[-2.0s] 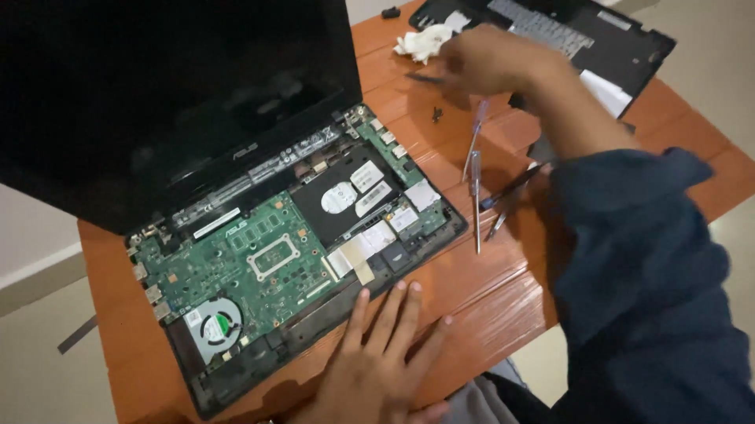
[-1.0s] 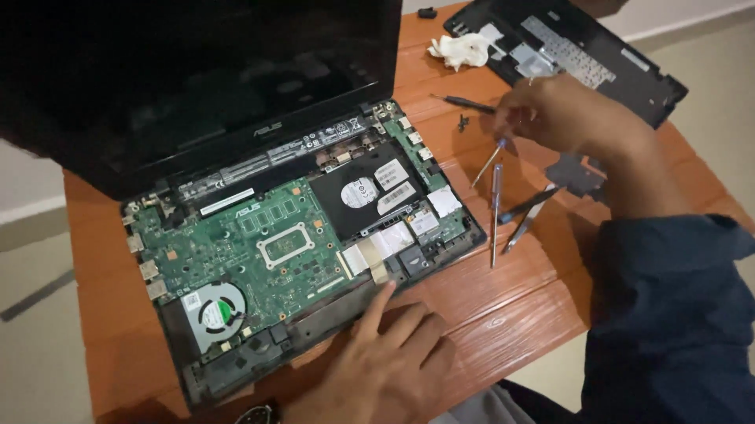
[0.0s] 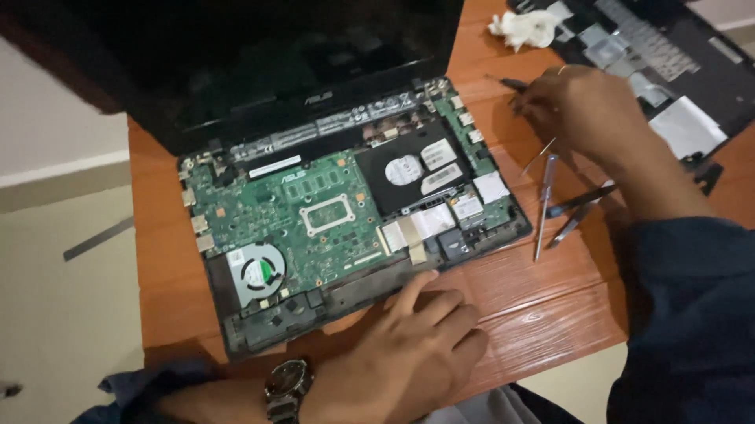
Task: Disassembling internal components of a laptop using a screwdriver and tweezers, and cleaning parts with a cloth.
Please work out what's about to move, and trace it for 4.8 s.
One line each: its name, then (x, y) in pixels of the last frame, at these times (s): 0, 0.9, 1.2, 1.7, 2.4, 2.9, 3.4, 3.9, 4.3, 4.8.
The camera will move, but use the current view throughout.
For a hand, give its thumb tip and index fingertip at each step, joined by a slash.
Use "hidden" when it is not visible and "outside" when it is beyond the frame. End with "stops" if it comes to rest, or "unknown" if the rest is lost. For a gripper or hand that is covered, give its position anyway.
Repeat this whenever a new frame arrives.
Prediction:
small black screw: hidden (375, 222) (365, 215) (361, 249) (346, 251) (341, 259) (346, 252) (351, 253) (363, 250) hidden
left hand: (462, 351)/(477, 344) (464, 377)/(475, 362) (461, 366)/(473, 359) (439, 320)/(459, 334) (434, 322)/(449, 336) (441, 347)/(457, 353) (452, 335)/(466, 334) (423, 306)/(459, 325) (444, 336)/(469, 334) (439, 347)/(463, 344)
right hand: (535, 111)/(528, 101) (392, 226)/(378, 213) (380, 223)/(367, 211) (371, 246)/(364, 250) (361, 254)/(346, 249) (366, 264)/(344, 249) (358, 251)/(343, 243) (365, 253)/(350, 243) (396, 259)/(363, 249) (418, 224)/(382, 224)

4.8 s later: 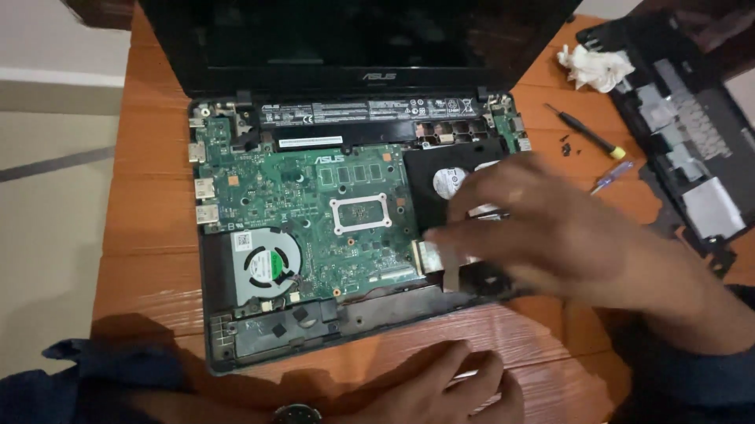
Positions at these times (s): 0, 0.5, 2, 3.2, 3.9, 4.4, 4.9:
small black screw: hidden hidden (340, 241) (249, 236) (254, 234) (257, 229) hidden
left hand: (466, 379)/(495, 382) (507, 398)/(526, 396) (452, 364)/(479, 360) (463, 365)/(496, 358) (468, 368)/(480, 363) (465, 369)/(472, 363) (479, 380)/(503, 376)
right hand: (490, 248)/(449, 239) (699, 122)/(688, 111) (367, 246)/(355, 238) (265, 229)/(254, 223) (327, 222)/(273, 231) (357, 212)/(273, 205) (752, 162)/(704, 114)

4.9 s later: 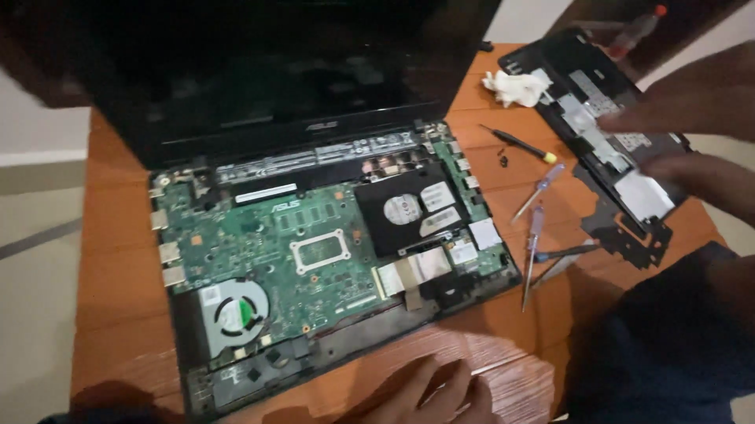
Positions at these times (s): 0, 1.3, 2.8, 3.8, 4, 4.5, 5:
left hand: (456, 404)/(478, 398) (452, 380)/(480, 377) (443, 414)/(461, 403) (451, 409)/(477, 404) (453, 410)/(480, 398) outside/(485, 406) (481, 418)/(482, 401)
right hand: (657, 180)/(612, 143) (524, 164)/(529, 169) (303, 328)/(281, 315) (552, 150)/(528, 124) (567, 175)/(547, 161) (541, 165)/(532, 168) (535, 159)/(537, 164)

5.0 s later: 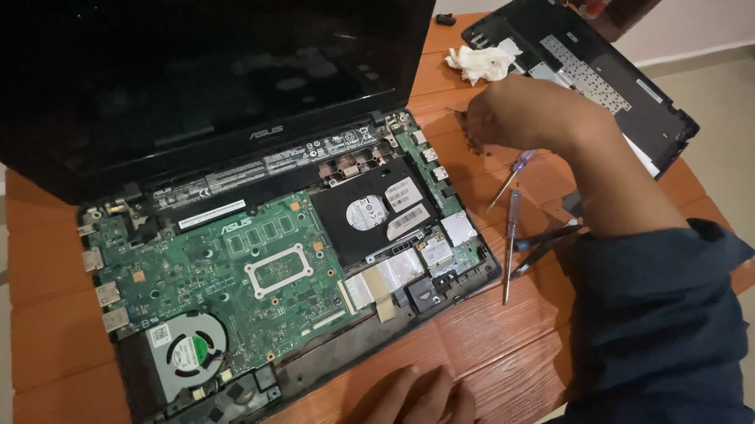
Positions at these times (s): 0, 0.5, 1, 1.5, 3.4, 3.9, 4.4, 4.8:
small black screw: hidden (404, 199) (210, 367) (225, 383) hidden hidden hidden hidden
left hand: (464, 412)/(463, 394) outside/(467, 407) outside/(436, 415) (428, 422)/(440, 412) (403, 410)/(430, 413) unknown
right hand: (483, 132)/(486, 136) (422, 199)/(404, 196) (226, 361)/(229, 369) (243, 375)/(250, 375) (440, 236)/(404, 213) unknown

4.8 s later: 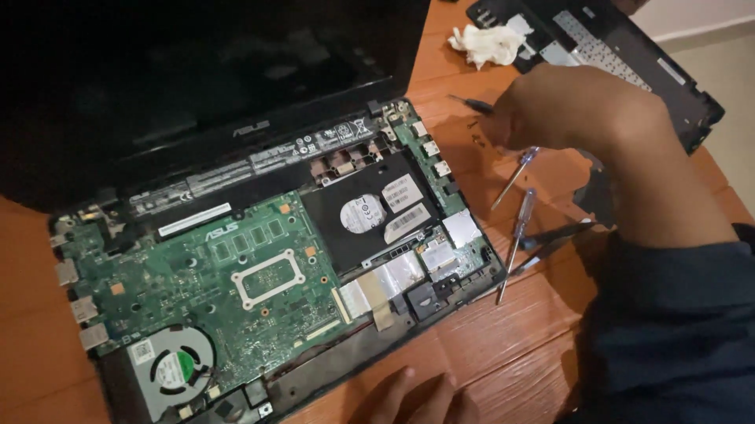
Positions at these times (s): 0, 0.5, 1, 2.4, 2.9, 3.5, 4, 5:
small black screw: hidden hidden hidden (425, 214) (415, 222) (403, 226) (351, 264) (352, 269)
left hand: (460, 403)/(467, 399) (454, 403)/(468, 403) (447, 396)/(466, 399) (450, 412)/(455, 401) (333, 322)/(339, 248) (332, 336)/(346, 265) (327, 326)/(335, 259) (332, 330)/(339, 262)
right hand: (513, 145)/(515, 144) (492, 135)/(499, 134) (481, 133)/(501, 131) (439, 221)/(432, 213) (427, 232)/(436, 230) (412, 239)/(406, 233) (365, 276)/(357, 267) (374, 283)/(361, 276)

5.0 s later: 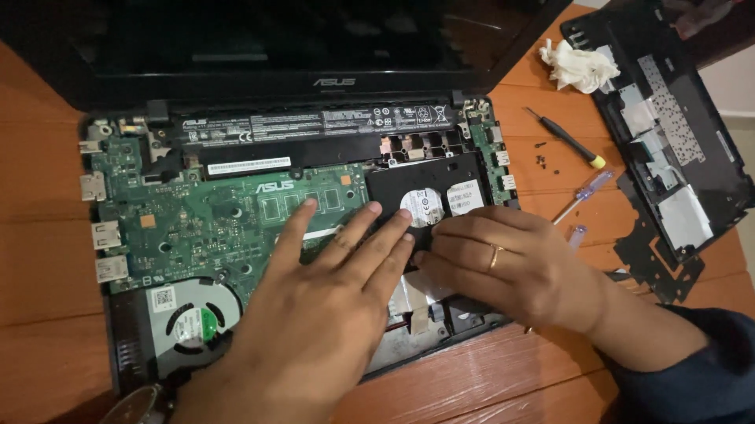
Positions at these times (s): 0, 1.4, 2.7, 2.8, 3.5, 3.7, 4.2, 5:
small black screw: (419, 254) (493, 176) (523, 175) (526, 172) hidden hidden hidden hidden
left hand: (376, 310)/(402, 241) (386, 319)/(411, 256) (353, 321)/(418, 259) (354, 324)/(420, 259) (376, 316)/(409, 264) (371, 320)/(409, 264) (375, 308)/(412, 260) (379, 319)/(419, 255)
right hand: (439, 275)/(428, 264) (531, 198)/(502, 179) (546, 200)/(533, 179) (547, 195)/(535, 175) (518, 213)/(502, 164) (517, 225)/(482, 180) (518, 218)/(488, 181) (583, 162)/(581, 152)

